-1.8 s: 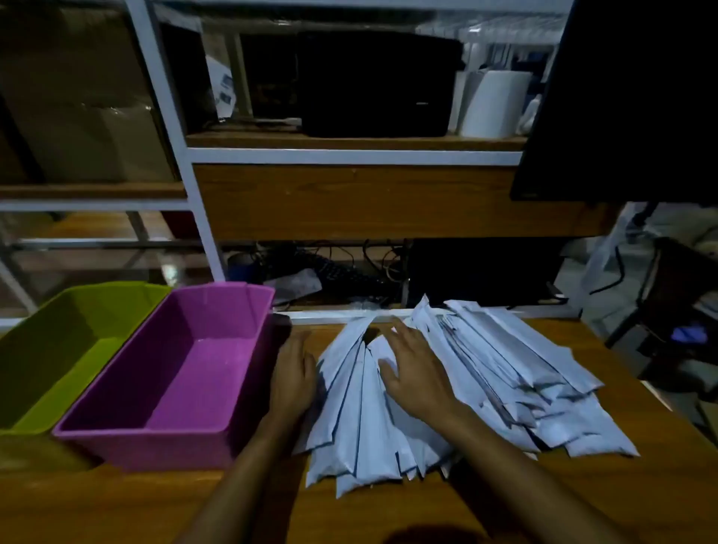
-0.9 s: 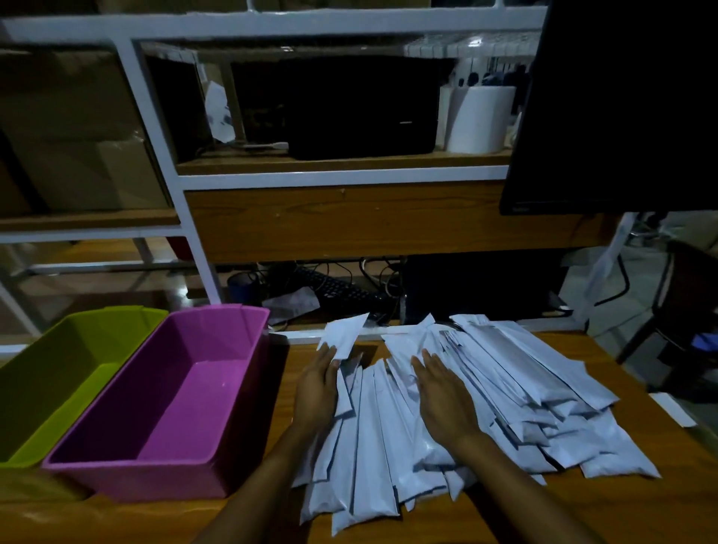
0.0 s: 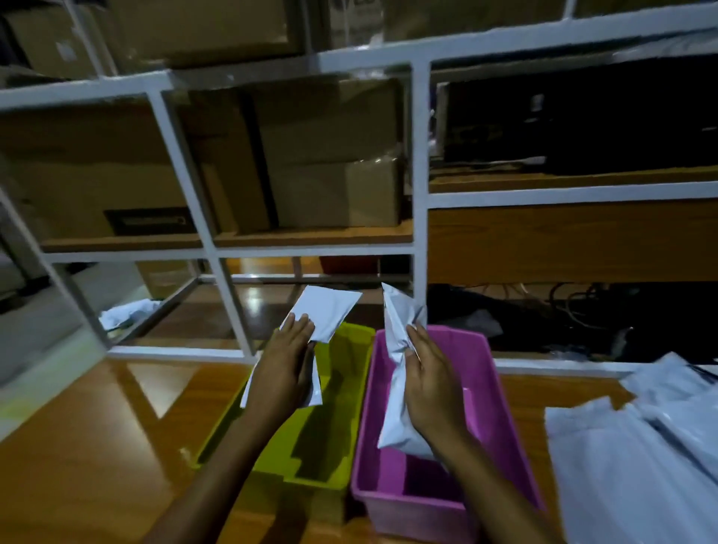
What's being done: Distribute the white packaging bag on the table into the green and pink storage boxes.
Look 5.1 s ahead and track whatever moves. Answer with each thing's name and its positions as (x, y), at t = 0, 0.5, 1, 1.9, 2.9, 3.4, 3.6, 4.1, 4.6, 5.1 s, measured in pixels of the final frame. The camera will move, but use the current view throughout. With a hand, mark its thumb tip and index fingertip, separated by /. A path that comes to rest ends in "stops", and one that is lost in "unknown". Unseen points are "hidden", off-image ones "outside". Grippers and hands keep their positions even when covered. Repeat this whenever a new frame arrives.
white packaging bag: (297, 343) (273, 381) (295, 423) (285, 418) stops
white packaging bag: (404, 376) (329, 400) (338, 427) (340, 403) stops
white packaging bag: hidden hidden hidden (587, 474) (587, 474) (596, 463) (611, 447) (641, 472) (420, 413) (408, 415)
white packaging bag: hidden hidden hidden outside outside outside outside outside (575, 444) (458, 418)
left hand: (310, 345)/(311, 326) (291, 399)/(284, 403) (296, 453)/(308, 389) (356, 388)/(343, 348) (635, 467)/(595, 431) (623, 449)/(606, 427) (638, 431)/(614, 404) (688, 507)/(644, 437) (450, 416)/(432, 378) (431, 421)/(419, 399)
right hand: (411, 351)/(407, 325) (325, 389)/(330, 387) (331, 466)/(341, 395) (392, 417)/(402, 374) outside outside outside outside (559, 413)/(545, 370) (449, 410)/(451, 409)

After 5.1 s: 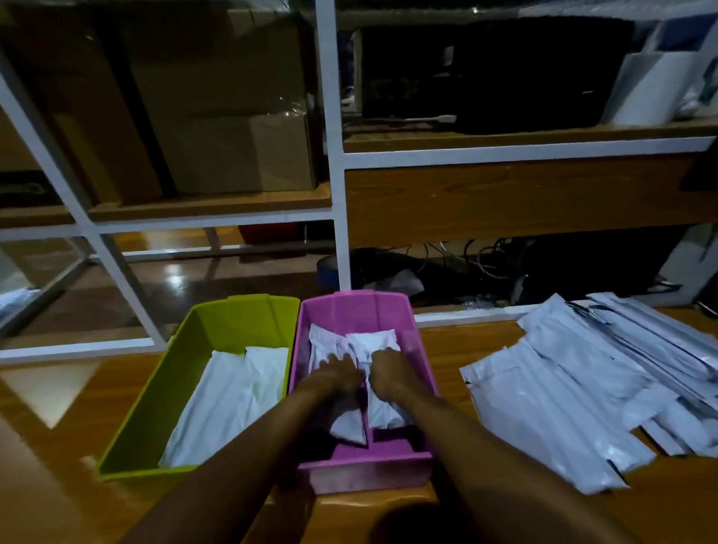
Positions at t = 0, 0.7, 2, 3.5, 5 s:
white packaging bag: (335, 381) (338, 404) (337, 396) stops
white packaging bag: (380, 378) (383, 400) stops
white packaging bag: hidden hidden (559, 439) (476, 413) (146, 488)
white packaging bag: hidden hidden (589, 451) (513, 408) (269, 462)
left hand: (357, 383)/(345, 364) (338, 414)/(343, 369) (581, 498)/(550, 449) (476, 400)/(468, 377) (164, 454)/(173, 394)
right hand: (373, 371)/(375, 369) (392, 433)/(376, 374) (683, 541)/(676, 485) (508, 411)/(499, 383) (265, 448)/(262, 396)

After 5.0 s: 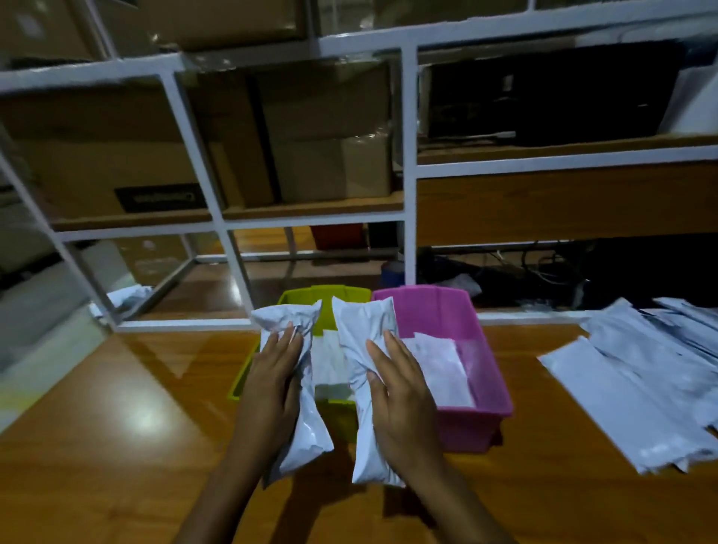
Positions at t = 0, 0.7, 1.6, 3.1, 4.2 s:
white packaging bag: (292, 387) (299, 369) stops
white packaging bag: (372, 384) (339, 371) (347, 356) stops
white packaging bag: (617, 404) (617, 404) (617, 404) (589, 400) (633, 413)
white packaging bag: hidden hidden (650, 355) (660, 349) outside
left hand: (297, 372)/(303, 333) (301, 394)/(309, 352) (365, 355)/(355, 327) (623, 385)/(581, 355) (680, 415)/(648, 367)
right hand: (371, 371)/(367, 336) (334, 392)/(335, 346) (389, 367)/(395, 335) (634, 363)/(623, 338) outside

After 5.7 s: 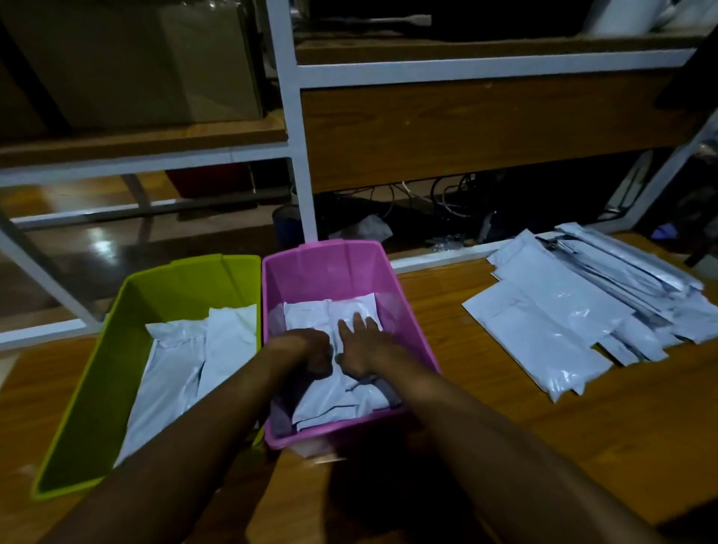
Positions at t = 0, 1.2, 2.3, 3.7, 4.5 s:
white packaging bag: (312, 361) (312, 342) stops
white packaging bag: (527, 342) (527, 342) (500, 335) outside (155, 383)
white packaging bag: hidden hidden (552, 332) outside (206, 364)
left hand: (321, 370)/(313, 368) (592, 440)/(568, 405) (514, 332)/(485, 309) outside (189, 381)/(179, 334)
right hand: (339, 353)/(342, 317) (679, 444)/(680, 393) (525, 342)/(520, 321) outside/(392, 520) (194, 365)/(201, 312)

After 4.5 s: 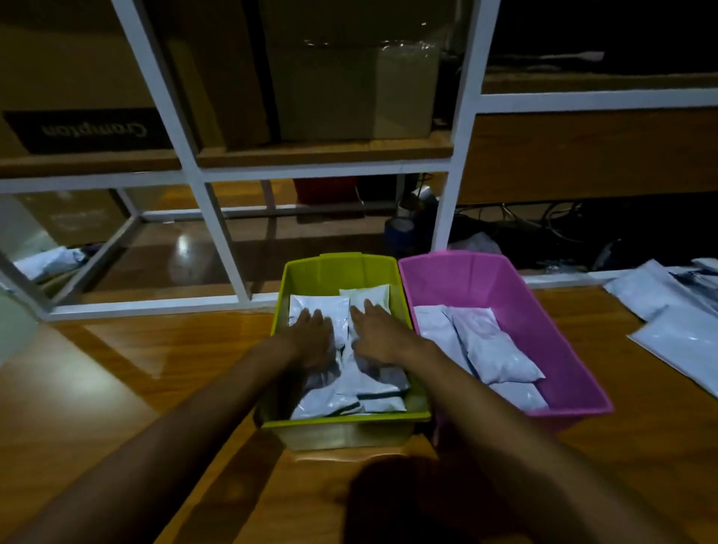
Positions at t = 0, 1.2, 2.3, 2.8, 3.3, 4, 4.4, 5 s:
white packaging bag: (319, 353) (338, 359) stops
white packaging bag: (684, 342) (684, 342) (684, 342) (684, 342) (696, 356) outside outside (671, 532)
left hand: (340, 357)/(327, 316) (615, 405)/(569, 347) outside outside/(681, 327) outside/(689, 320) outside outside (676, 514)/(619, 445)
right hand: (352, 343)/(355, 298) (686, 392)/(687, 337) outside outside outside outside outside outside

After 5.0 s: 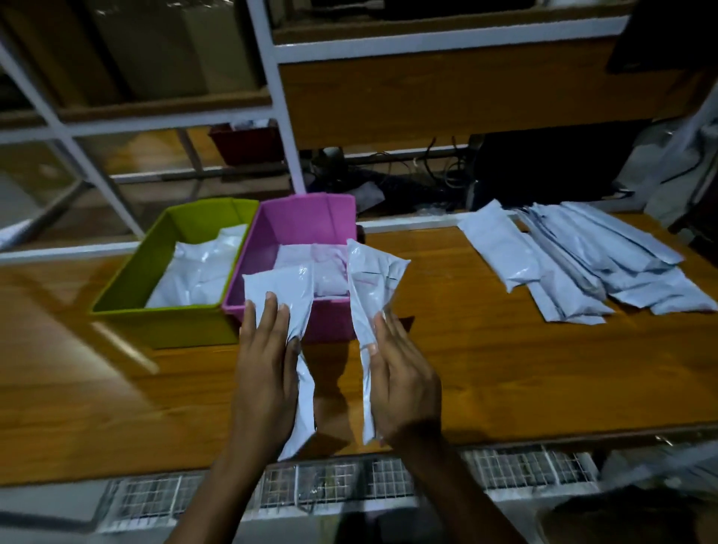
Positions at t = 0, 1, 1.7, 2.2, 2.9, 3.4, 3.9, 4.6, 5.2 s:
white packaging bag: (285, 348) (292, 282) (286, 274) (286, 274) hidden hidden hidden hidden hidden
white packaging bag: (371, 325) (334, 269) (330, 259) stops
white packaging bag: (500, 245) (500, 245) (500, 245) (500, 245) (500, 245) (503, 241) (503, 248) (476, 191) (308, 278)
white packaging bag: hidden hidden hidden hidden (555, 251) (555, 251) (551, 251) (555, 198) (426, 280)
left hand: (294, 338)/(284, 302) (305, 278)/(300, 258) (330, 274)/(312, 240) (490, 366)/(475, 323) (526, 248)/(510, 232) (525, 234)/(497, 229) (509, 251)/(505, 249) (465, 209)/(470, 181) (298, 303)/(295, 265)
right hand: (376, 342)/(379, 311) (316, 268)/(322, 246) (366, 281)/(380, 244) (552, 387)/(573, 351) (615, 250)/(623, 231) (571, 230)/(576, 217) (552, 239)/(559, 220) (554, 189)/(582, 165) (421, 285)/(444, 239)

